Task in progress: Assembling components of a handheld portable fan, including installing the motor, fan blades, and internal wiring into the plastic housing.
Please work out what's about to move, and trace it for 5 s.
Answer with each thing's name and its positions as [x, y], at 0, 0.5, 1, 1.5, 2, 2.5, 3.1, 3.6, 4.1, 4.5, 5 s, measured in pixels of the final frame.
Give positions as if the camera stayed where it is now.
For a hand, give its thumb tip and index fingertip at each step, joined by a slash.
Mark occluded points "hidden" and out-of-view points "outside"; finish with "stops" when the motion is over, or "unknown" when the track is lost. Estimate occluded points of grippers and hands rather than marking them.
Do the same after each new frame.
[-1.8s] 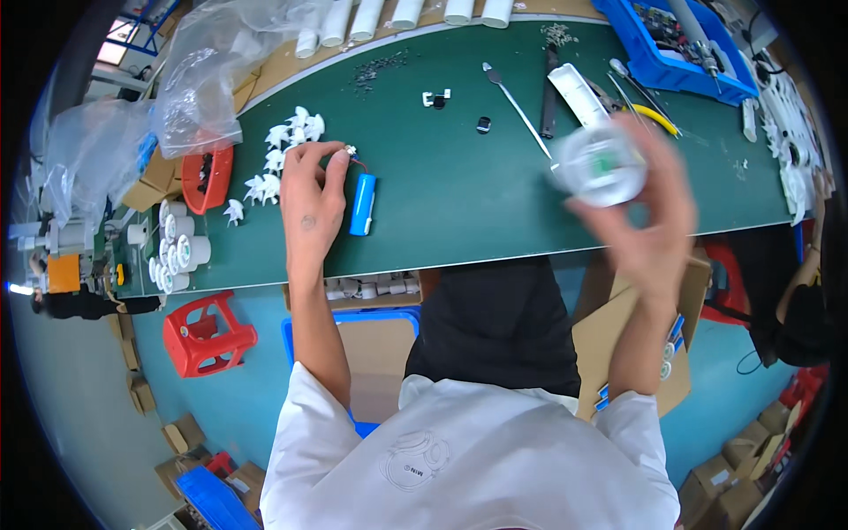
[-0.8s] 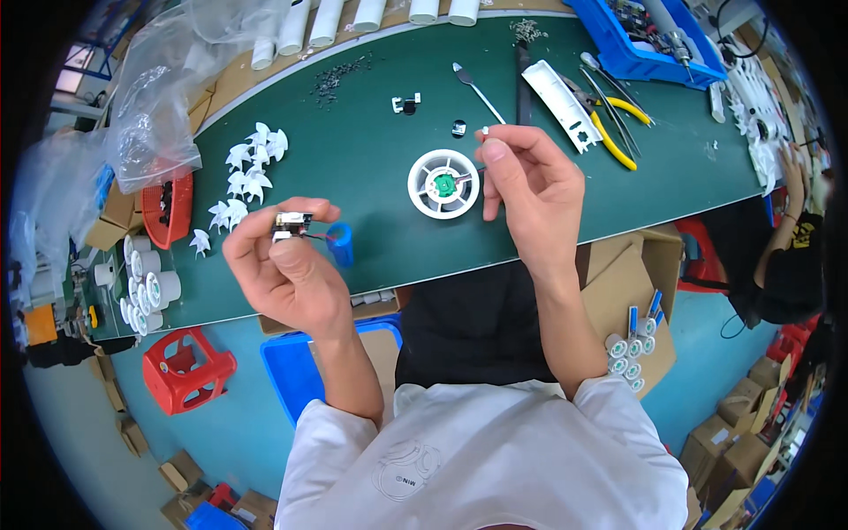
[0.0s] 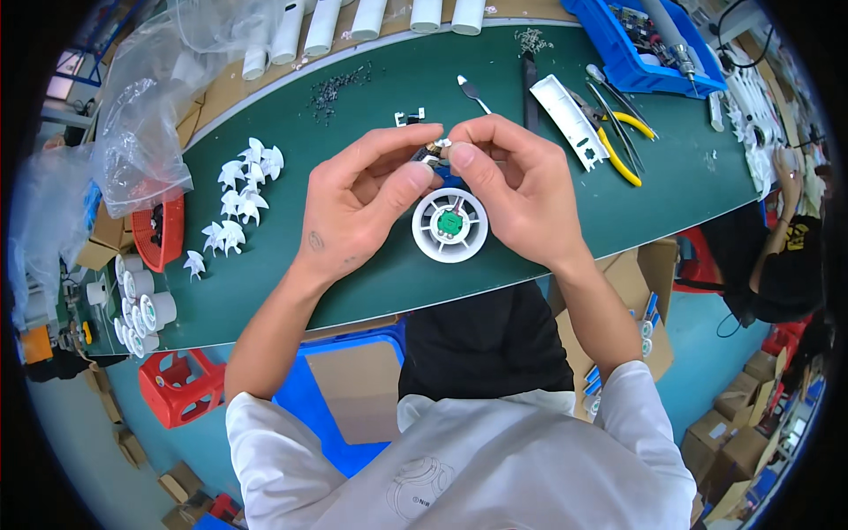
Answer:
white round motor housing with green board: [449, 225] [437, 232] [436, 228] [432, 230] [429, 234] [429, 232] [424, 226] [502, 204] [469, 200] [241, 425] hidden
blue battery with wired circuit board: [443, 166] [427, 153] [432, 155] [436, 156] [436, 158] [434, 166] [408, 165] [404, 169] [406, 211] [309, 342] [216, 493]
left hand: [423, 173]/[428, 130] [411, 166]/[418, 134] [423, 175]/[427, 136] [421, 177]/[426, 145] [420, 186]/[428, 157] [416, 174]/[428, 147] [400, 149]/[426, 126] [420, 174]/[428, 147] [470, 251]/[462, 155] [215, 404]/[204, 267] outside
right hand: [454, 155]/[448, 147] [457, 159]/[451, 150] [455, 163]/[455, 156] [452, 167]/[453, 159] [451, 172]/[453, 166] [450, 152]/[446, 142] [427, 266]/[454, 163] [526, 199]/[502, 148] [510, 225]/[487, 156] [508, 193]/[490, 149] [484, 188]/[467, 167]

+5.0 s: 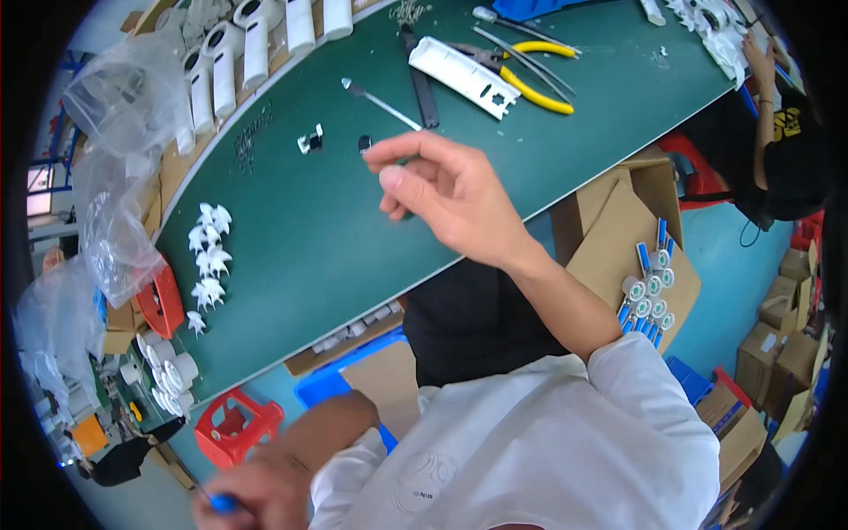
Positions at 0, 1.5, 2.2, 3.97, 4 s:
white round motor housing with green board: hidden [386, 207] [399, 195] [359, 228] [359, 228]
blue battery with wired circuit board: [223, 503] [348, 258] [329, 268] [278, 231] [278, 231]
left hand: outside [390, 242]/[336, 190] [357, 252]/[343, 218] [272, 258]/[240, 235] [279, 269]/[245, 244]
right hand: [387, 179]/[370, 164] [385, 261]/[363, 164] [395, 221]/[362, 182] [410, 243]/[372, 184] [407, 242]/[367, 184]

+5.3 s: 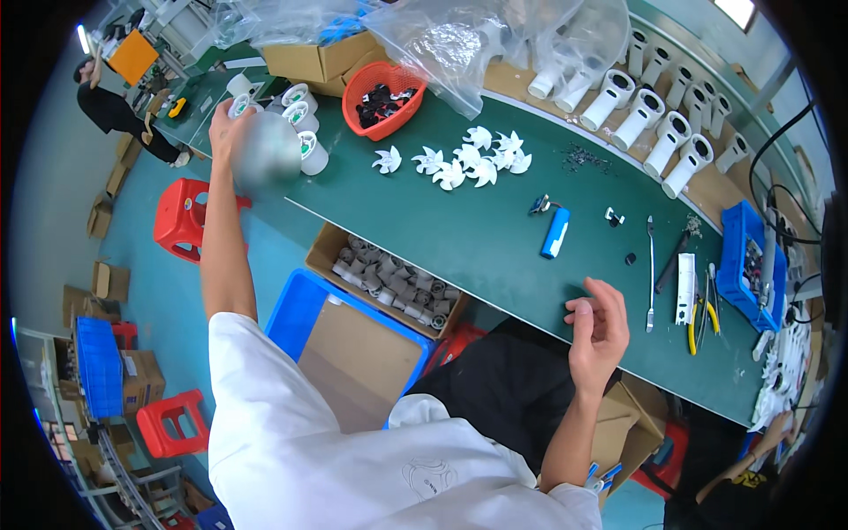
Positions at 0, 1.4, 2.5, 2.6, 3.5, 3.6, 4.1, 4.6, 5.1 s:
open white fan assembly with blue battery: hidden [553, 487] [553, 487] [553, 487] [553, 487] [553, 487] [551, 482] [650, 463] [614, 130]
open white fan assembly with blue battery: hidden [541, 500] [541, 500] [541, 500] [541, 500] [541, 500] [540, 495] [656, 474] [697, 208]
left hand: [252, 108]/[230, 101] [611, 376]/[630, 366] [638, 314]/[655, 303] [652, 302]/[676, 297] [674, 284]/[690, 280] [672, 279]/[686, 278] [630, 268]/[643, 262] [624, 423]/[640, 408] [623, 131]/[620, 143]
right hand: [586, 303]/[587, 282] [583, 424]/[580, 419] [521, 481]/[514, 475] [503, 488]/[499, 483] [525, 480]/[534, 488] [528, 479]/[537, 488] [531, 468]/[532, 480] [607, 452]/[621, 458] [668, 221]/[689, 210]

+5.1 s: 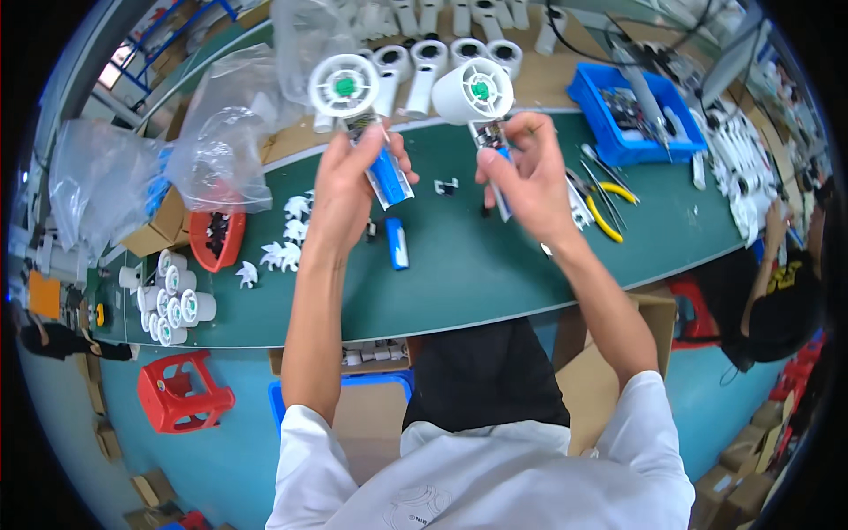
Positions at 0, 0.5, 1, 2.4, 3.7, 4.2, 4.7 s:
open white fan assembly with blue battery: [363, 130] [384, 131] [399, 134] [407, 141] stops
open white fan assembly with blue battery: [486, 129] [471, 113] [472, 119] stops
left hand: [372, 123]/[388, 128] [415, 136]/[403, 135] [433, 147]/[416, 141] [429, 152]/[423, 147] [385, 143]/[418, 150] [389, 143]/[418, 149] [393, 145]/[418, 151]
right hand: [481, 156]/[501, 127] [489, 119]/[463, 121] [495, 123]/[463, 132] [494, 124]/[459, 130] [493, 127]/[459, 126] unknown

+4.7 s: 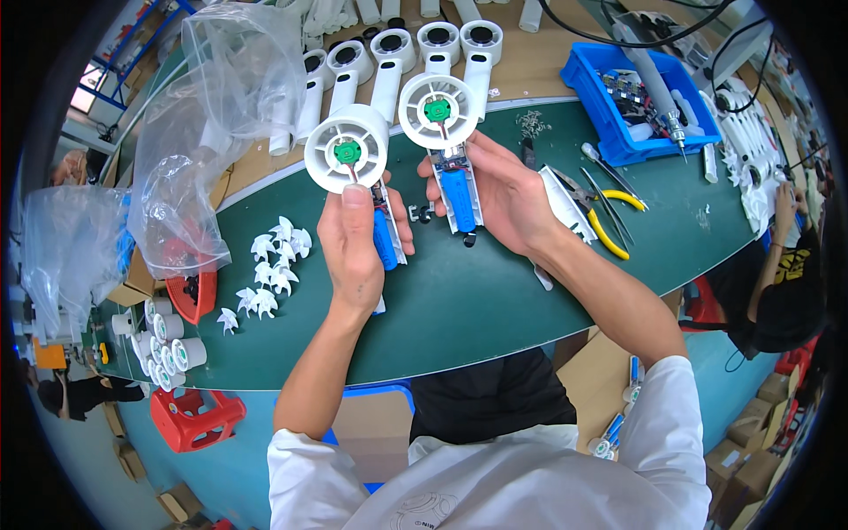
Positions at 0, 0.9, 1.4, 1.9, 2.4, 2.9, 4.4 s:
open white fan assembly with blue battery: [366, 192] [357, 180] [299, 481] [235, 505] [349, 184] stops
open white fan assembly with blue battery: [447, 150] [715, 466] [503, 136] [521, 140] [694, 453] [693, 458] [533, 110]
left hand: [350, 185]/[385, 178] [392, 187]/[380, 167] outside outside/[182, 506] [340, 181]/[367, 174] [374, 187]/[363, 174] [380, 196]/[369, 175]
right hand: [474, 141]/[434, 135] [671, 513]/[759, 447] [523, 127]/[484, 120] [532, 126]/[491, 133] outside/[692, 525] outside/[749, 490] [548, 99]/[517, 105]

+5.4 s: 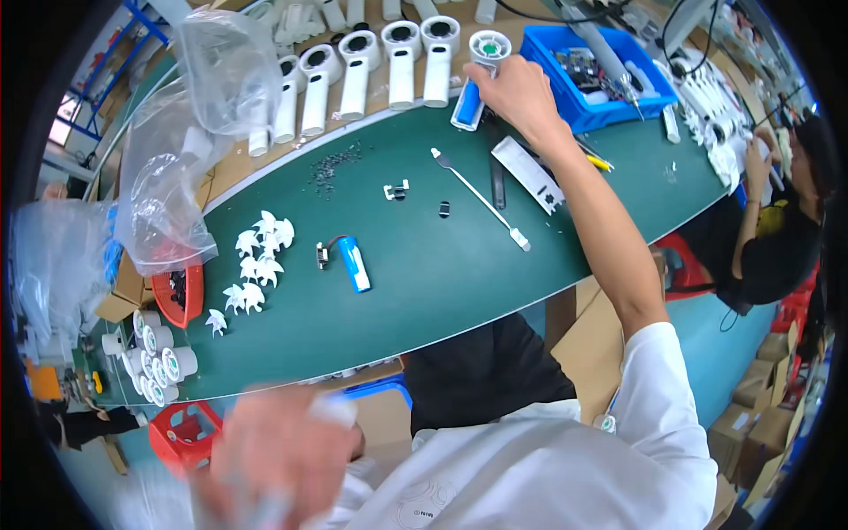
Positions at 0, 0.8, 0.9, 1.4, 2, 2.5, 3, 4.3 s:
open white fan assembly with blue battery: [245, 501] [350, 309] [390, 285] [413, 273] [413, 272] [420, 272] [414, 274] [405, 251]
open white fan assembly with blue battery: [478, 77] [488, 110] [490, 118] stops
metal tweezers: [572, 168] [572, 168] [572, 168] [572, 168] [572, 168] [572, 168] [572, 168] [573, 145]
left hand: [228, 452]/[244, 397] [399, 317]/[368, 278] [435, 295]/[405, 264] [450, 297]/[423, 260] [449, 305]/[425, 256] [451, 311]/[425, 256] [445, 308]/[422, 255] [435, 264]/[413, 253]
right hand: [470, 70]/[498, 85] [464, 112]/[453, 95] [473, 194]/[458, 159] [467, 267]/[448, 253] [458, 283]/[449, 259] [452, 294]/[446, 274] [453, 293]/[446, 274] [578, 160]/[584, 153]

